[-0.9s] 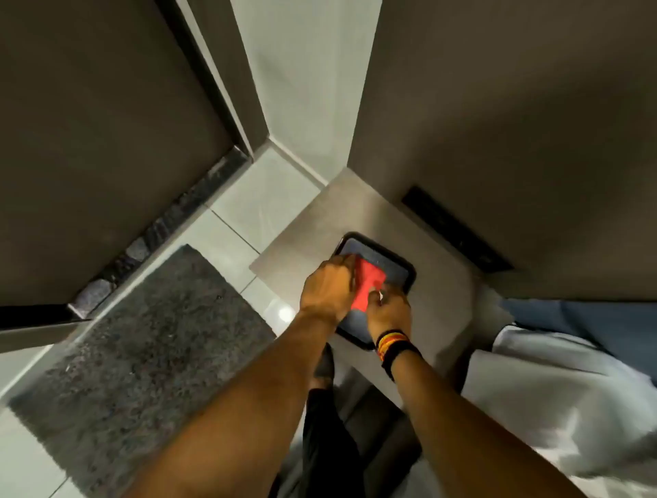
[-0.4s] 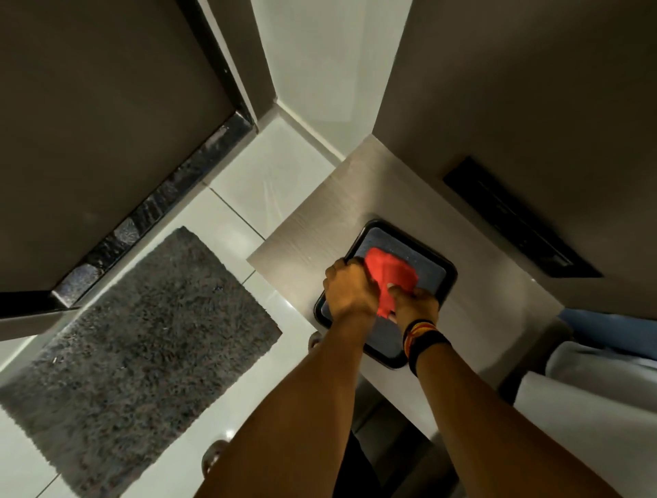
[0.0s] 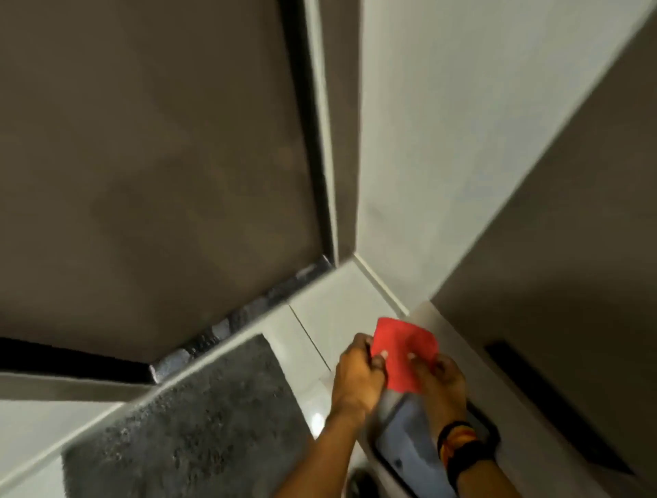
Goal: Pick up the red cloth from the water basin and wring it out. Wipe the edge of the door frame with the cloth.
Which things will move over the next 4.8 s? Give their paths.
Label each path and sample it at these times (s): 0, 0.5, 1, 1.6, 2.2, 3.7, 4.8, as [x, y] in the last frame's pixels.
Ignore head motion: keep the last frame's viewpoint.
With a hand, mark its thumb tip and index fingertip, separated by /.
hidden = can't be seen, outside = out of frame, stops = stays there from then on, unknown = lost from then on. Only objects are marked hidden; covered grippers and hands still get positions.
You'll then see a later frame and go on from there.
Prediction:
red folded cloth: [402, 352] outside hidden hidden hidden hidden hidden
left hand: [383, 356]/[379, 355] outside unknown
right hand: [411, 369]/[419, 368] outside unknown

